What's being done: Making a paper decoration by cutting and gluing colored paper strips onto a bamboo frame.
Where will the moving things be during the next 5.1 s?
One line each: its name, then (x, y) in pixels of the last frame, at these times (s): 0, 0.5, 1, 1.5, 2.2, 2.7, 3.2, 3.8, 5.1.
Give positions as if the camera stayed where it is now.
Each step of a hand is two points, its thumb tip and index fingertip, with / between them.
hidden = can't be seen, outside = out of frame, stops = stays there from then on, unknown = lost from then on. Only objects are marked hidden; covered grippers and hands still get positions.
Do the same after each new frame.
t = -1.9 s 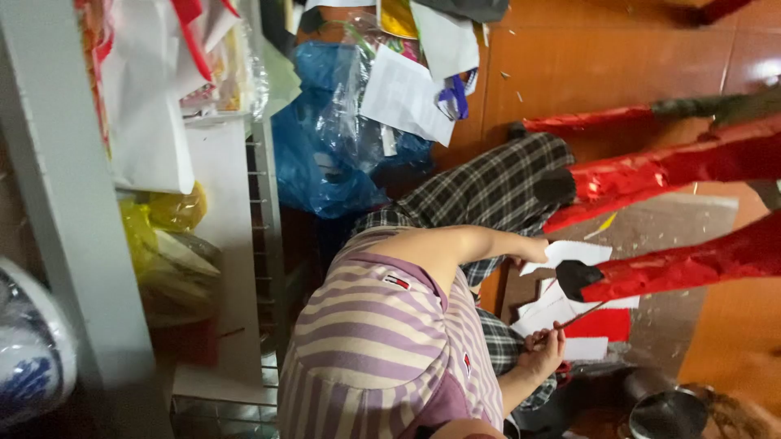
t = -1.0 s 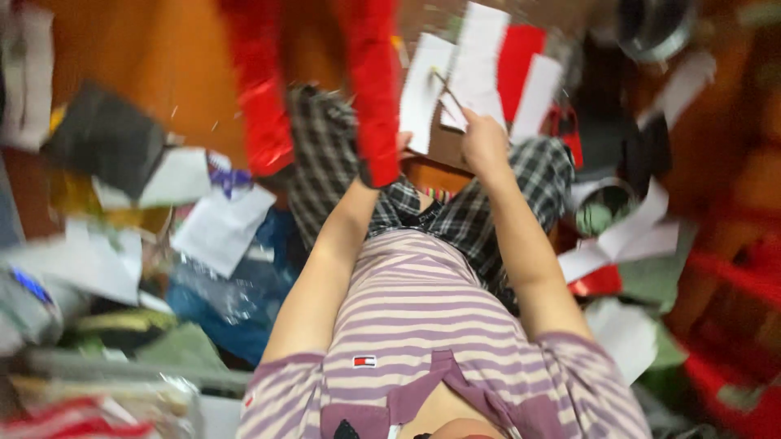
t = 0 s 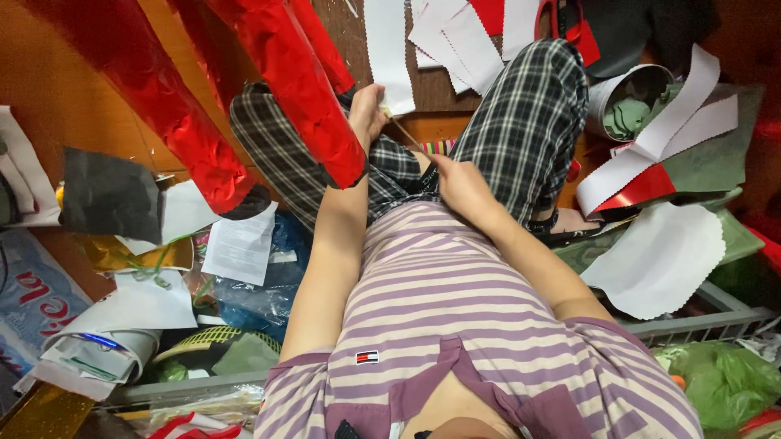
bamboo horse frame with red legs: (207, 73) (207, 73) (207, 73) (207, 73) (207, 73) (207, 73) (207, 73) (207, 73) outside
wooden glue brush: (406, 134) (404, 12) outside outside stops
red and white serrated paper strip: (388, 55) (393, 40) (397, 45) (391, 57) (433, 73) (418, 136) (378, 105) outside hidden
left hand: (381, 85)/(385, 90) (386, 86)/(396, 80) (385, 88)/(393, 83) (389, 85)/(399, 84) (393, 85)/(415, 90) (407, 182)/(450, 158) (269, 157)/(321, 96) (54, 22)/outside outside
right hand: (440, 170)/(427, 154) (423, 54)/(411, 30) (527, 1)/outside outside (442, 75)/(438, 65) (450, 128)/(460, 103) (507, 176)/(474, 132) outside outside

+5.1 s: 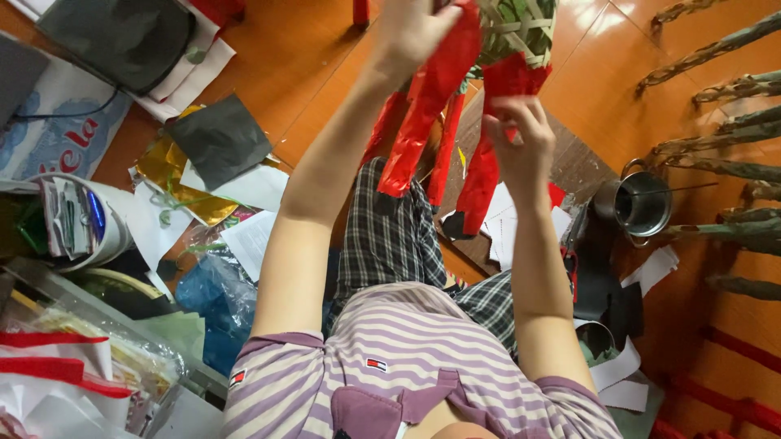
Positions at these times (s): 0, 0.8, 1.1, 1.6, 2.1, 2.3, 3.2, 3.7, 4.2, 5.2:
bamboo horse frame with red legs: (476, 73) (467, 76) (465, 78) (468, 86) (473, 93) (476, 91) (470, 96) (470, 94) (497, 92) (493, 95)
red and white serrated paper strip: hidden (502, 94) (508, 96) (506, 93) (482, 105) (501, 101) (499, 97) (495, 98) (492, 100) (452, 44)
left hand: (470, 9)/outside (411, 106)/(410, 88) (412, 106)/(412, 98) (412, 114)/(413, 107) (409, 116)/(409, 109) (409, 118)/(410, 111) (426, 102)/(408, 75) (423, 99)/(399, 73) (455, 82)/(454, 83) (444, 42)/(440, 28)
right hand: (485, 114)/(499, 103) (503, 94)/(514, 92) (506, 97)/(544, 83) (507, 93)/(524, 92) (486, 107)/(500, 118) (507, 104)/(507, 112) (515, 97)/(512, 96) (518, 97)/(509, 101) (512, 97)/(498, 116) unknown

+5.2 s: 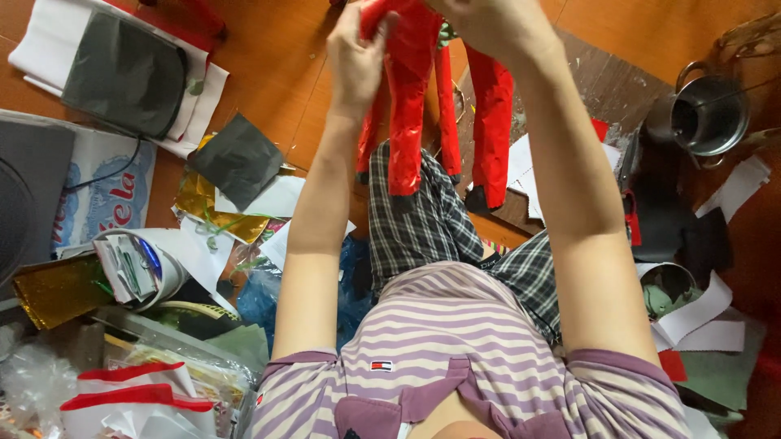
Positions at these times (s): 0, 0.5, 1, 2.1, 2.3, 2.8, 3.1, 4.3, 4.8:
bamboo horse frame with red legs: (433, 73) (425, 63) (425, 56) (461, 107) (468, 117) stops
red and white serrated paper strip: hidden hidden (532, 180) (532, 180) (532, 180) (525, 162) (519, 162) (486, 190) (519, 216)
left hand: (393, 18)/(385, 5) (372, 4)/outside outside (338, 24)/(354, 21) (302, 88)/(316, 87) (435, 220)/(446, 226) (469, 206)/(468, 193) (491, 179)/(488, 167) (517, 162)/(532, 150)

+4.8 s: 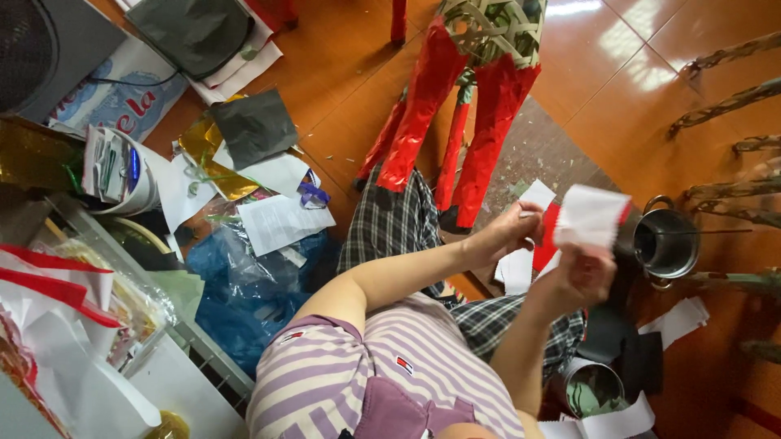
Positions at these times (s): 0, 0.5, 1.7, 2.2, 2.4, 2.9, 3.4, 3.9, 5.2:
bamboo horse frame with red legs: (470, 85) (470, 85) (518, 95) (539, 104) (536, 103) (542, 104) (538, 106) (536, 107) (520, 113)
red and white serrated paper strip: (586, 219) (424, 189) (550, 111) (561, 106) (548, 92) (556, 91) (552, 90) (547, 87) hidden
left hand: (533, 222)/(545, 220) (348, 163)/(375, 133) (448, 59)/(463, 54) (499, 98)/(466, 45) (495, 94)/(472, 41) (465, 94)/(475, 82) (483, 116)/(479, 95) (473, 96)/(473, 92) (428, 97)/(438, 93)
right hand: (565, 242)/(570, 251) (470, 253)/(472, 239) (532, 113)/(530, 124) (522, 89)/(519, 100) (510, 79)/(505, 89) (512, 71)/(506, 85) (514, 85)/(498, 86) (510, 82)/(510, 74) (558, 126)/(565, 103)

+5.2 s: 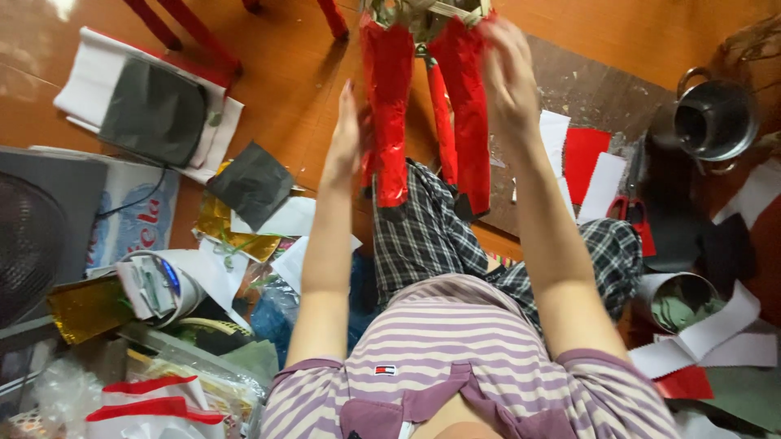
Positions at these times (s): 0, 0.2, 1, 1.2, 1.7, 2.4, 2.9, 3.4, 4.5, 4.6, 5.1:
bamboo horse frame with red legs: (425, 73) (425, 76) (435, 115) (432, 116) (420, 67) stops
red and white serrated paper strip: hidden hidden (539, 185) (539, 185) (539, 185) (517, 173) (507, 143) (517, 158) (524, 155) (521, 158) (490, 167)
white serrated paper strip: hidden hidden (559, 199) (559, 199) (531, 190) (534, 212) (498, 170) (523, 159) (571, 185) stops
left hand: (344, 94)/(360, 80) (369, 174)/(378, 147) (359, 183)/(361, 139) (339, 170)/(366, 163) (461, 203)/(470, 202) (498, 197)/(488, 188) (492, 182)/(487, 179) (484, 168)/(490, 169) (496, 190)/(478, 162) (490, 192)/(474, 171) (455, 202)/(450, 183)
right hand: (483, 60)/(478, 32) (476, 181)/(490, 139) (447, 201)/(467, 145) (478, 187)/(482, 150) (526, 206)/(549, 196) (501, 201)/(503, 193) (513, 189)/(513, 180) (530, 174)/(533, 169) (539, 177)/(539, 171) (555, 165)/(555, 159) (676, 162)/(673, 163)

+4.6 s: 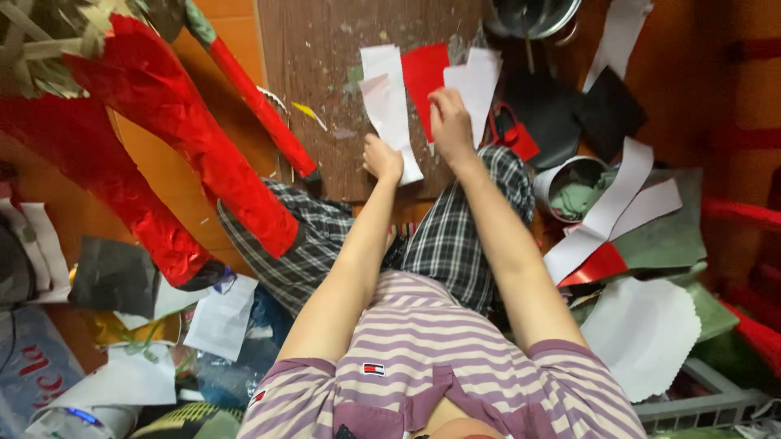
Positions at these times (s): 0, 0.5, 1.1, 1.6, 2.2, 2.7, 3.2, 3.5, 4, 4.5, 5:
wooden glue brush: hidden outside (472, 116) (315, 164) (356, 222) (358, 200) (328, 154) (327, 154) (376, 112) (447, 49) (447, 49)
red and white serrated paper strip: (390, 122) (364, 149) (351, 152) (345, 165) (348, 155) (349, 154) (351, 161) (350, 163) (339, 207) (285, 245) (193, 387)
left hand: (396, 149)/(371, 136) (367, 179)/(353, 161) (373, 168)/(361, 146) (369, 171)/(365, 162) (362, 169)/(373, 163) (362, 169)/(373, 164) (365, 173)/(375, 168) (367, 177)/(378, 172) (354, 181)/(368, 175) (348, 169)/(358, 166) (311, 241)/(305, 229)
right hand: (435, 103)/(432, 96) (557, 31)/(555, 32) (498, 119)/(489, 104) (392, 159)/(379, 146) (423, 236)/(413, 222) (430, 219)/(413, 192) (384, 162)/(370, 141) (382, 162)/(366, 147) (514, 31)/(499, 24) (361, 228)/(340, 220) (338, 231)/(317, 205)

